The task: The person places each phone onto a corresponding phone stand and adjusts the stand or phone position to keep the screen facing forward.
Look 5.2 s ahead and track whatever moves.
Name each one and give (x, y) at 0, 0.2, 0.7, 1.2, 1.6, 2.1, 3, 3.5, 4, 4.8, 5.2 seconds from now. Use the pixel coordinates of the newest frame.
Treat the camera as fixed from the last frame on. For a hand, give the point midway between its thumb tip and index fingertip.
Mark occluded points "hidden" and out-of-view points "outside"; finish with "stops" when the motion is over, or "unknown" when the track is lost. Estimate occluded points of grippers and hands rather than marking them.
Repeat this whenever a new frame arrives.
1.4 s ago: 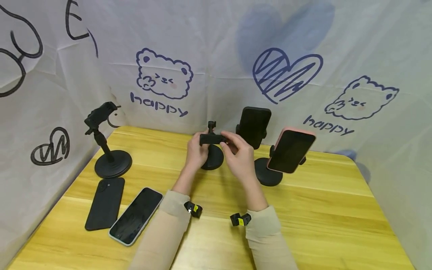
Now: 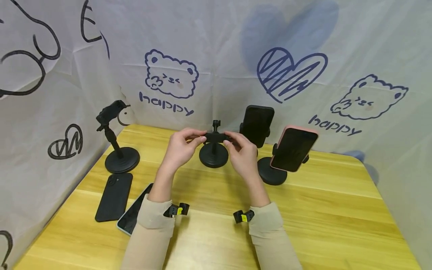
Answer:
phone in a pale blue case: (135, 211) (135, 211) (135, 211) (135, 211) (135, 211) (149, 214) (171, 202) (197, 179) (212, 153) (205, 145) (207, 145)
short black phone stand: (215, 146) (215, 147) (222, 156) stops
left hand: (205, 136) (206, 135) (196, 145) (176, 169) (165, 188) (161, 195) (177, 182) (196, 161) (215, 142) (214, 138) (218, 140)

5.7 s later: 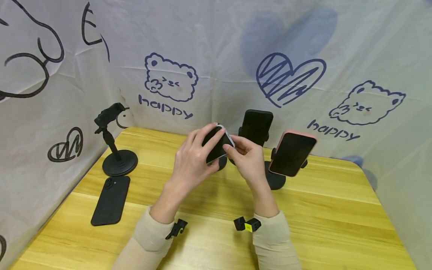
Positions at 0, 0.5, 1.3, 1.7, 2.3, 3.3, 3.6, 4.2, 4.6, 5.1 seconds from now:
phone in a pale blue case: (210, 147) (215, 138) (215, 134) (215, 140) (219, 159) (219, 143) (219, 137) (220, 133) (219, 135) (218, 139)
left hand: (220, 143) (204, 131) (204, 136) (203, 139) (212, 152) (211, 139) (212, 138) (212, 138) (208, 138) (207, 139)
right hand: (224, 141) (234, 136) (237, 133) (239, 135) (227, 154) (230, 144) (229, 139) (229, 136) (226, 138) (225, 140)

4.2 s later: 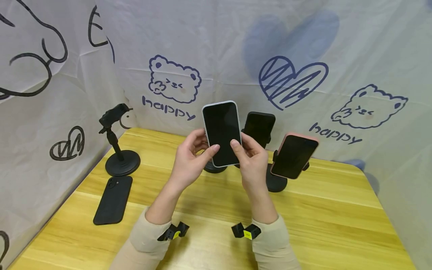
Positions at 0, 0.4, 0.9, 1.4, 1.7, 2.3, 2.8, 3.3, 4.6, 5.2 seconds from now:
phone in a pale blue case: (223, 134) (221, 136) (221, 140) (223, 138) (228, 136) (230, 134) (231, 123) (229, 109) (222, 116) (223, 117)
short black phone stand: (214, 168) (214, 168) (214, 168) (214, 168) (214, 168) (214, 168) (214, 168) (210, 150) (207, 153) (206, 154)
left hand: (214, 139) (211, 139) (210, 140) (204, 131) (195, 124) (208, 133) (208, 138) (206, 138) stops
right hand: (231, 138) (228, 139) (227, 141) (230, 139) (233, 137) (236, 137) (236, 127) (233, 113) (225, 119) (222, 123)

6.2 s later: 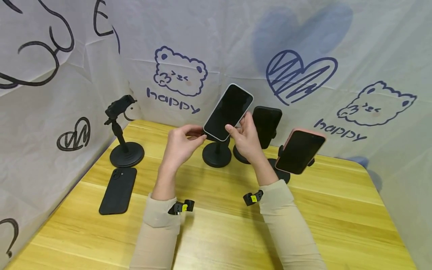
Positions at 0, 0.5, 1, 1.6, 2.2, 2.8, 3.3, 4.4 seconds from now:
phone in a pale blue case: (228, 113) (227, 113) (224, 113) (221, 114) (217, 114) (220, 118) (219, 122) (221, 124)
right hand: (228, 120) (226, 121) (225, 118) (222, 122) (224, 103) (226, 109) (224, 111) (229, 111)

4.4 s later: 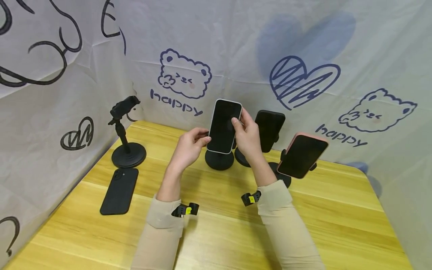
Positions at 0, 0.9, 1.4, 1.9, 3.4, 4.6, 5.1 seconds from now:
tall black phone stand: (123, 137) (123, 137) (123, 137) (123, 137) (123, 137) (131, 140) (146, 142)
left hand: (209, 135) (209, 135) (209, 135) (208, 135) (153, 123) (121, 121) (141, 123)
right hand: (232, 113) (232, 117) (232, 119) (236, 124) (232, 139) stops

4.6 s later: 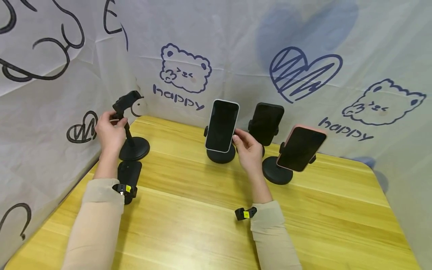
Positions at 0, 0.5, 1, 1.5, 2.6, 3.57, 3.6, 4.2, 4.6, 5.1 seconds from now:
tall black phone stand: (130, 132) (144, 133) (166, 137) (176, 140) (177, 141) (180, 141) stops
left hand: (125, 116) (143, 118) (167, 123) (179, 126) (179, 125) (178, 123) (176, 121) (168, 115) (168, 114) (161, 131)
right hand: (232, 133) (232, 133) (233, 133) (233, 134) (197, 115) (189, 115) stops

